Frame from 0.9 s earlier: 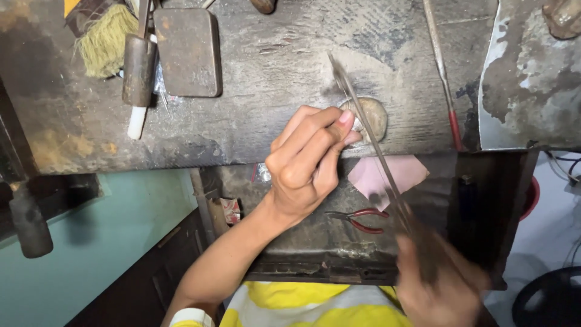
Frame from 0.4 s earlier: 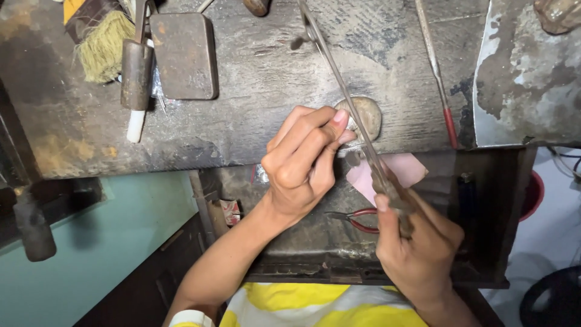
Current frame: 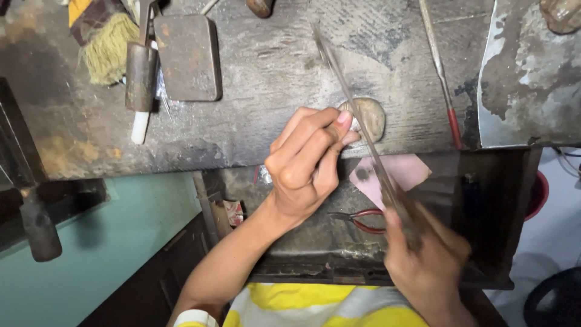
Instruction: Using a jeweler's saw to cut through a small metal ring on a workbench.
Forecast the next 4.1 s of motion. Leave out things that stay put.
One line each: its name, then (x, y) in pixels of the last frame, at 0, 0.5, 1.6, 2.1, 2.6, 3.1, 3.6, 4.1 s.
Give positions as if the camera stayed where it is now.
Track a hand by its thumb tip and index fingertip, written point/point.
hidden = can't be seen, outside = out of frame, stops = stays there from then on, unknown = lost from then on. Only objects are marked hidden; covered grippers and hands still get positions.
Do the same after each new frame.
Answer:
jeweler's frame saw: (366, 136) (385, 168) (367, 131) (380, 155) (377, 129) (385, 171) (362, 124) (384, 169)
right hand: (393, 208)/(393, 194) (409, 234)/(417, 230) (391, 208)/(398, 190) (406, 229)/(411, 225) (396, 211)/(396, 192) (412, 237)/(409, 231) (390, 205)/(395, 196) (414, 237)/(409, 228)

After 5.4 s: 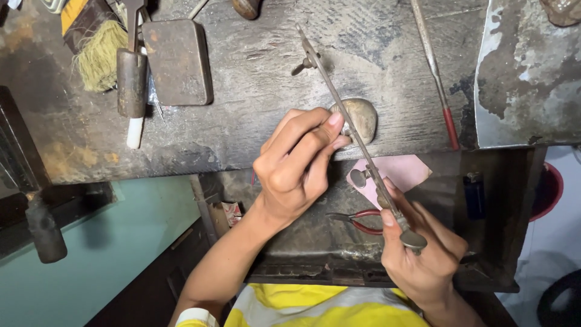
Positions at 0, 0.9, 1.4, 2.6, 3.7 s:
jeweler's frame saw: (356, 136) (371, 166) (423, 180) (502, 144) (494, 142)
small silver ring: (345, 129) (347, 130) (347, 128) (334, 126) (310, 116)
left hand: (344, 132)/(339, 122) (344, 133)/(341, 123) (344, 132)/(338, 124) (339, 134)/(324, 120) (309, 129)/(299, 113)
right hand: (386, 211)/(392, 190) (388, 232)/(395, 216) (405, 236)/(410, 217) (430, 215)/(444, 190) (428, 213)/(440, 188)

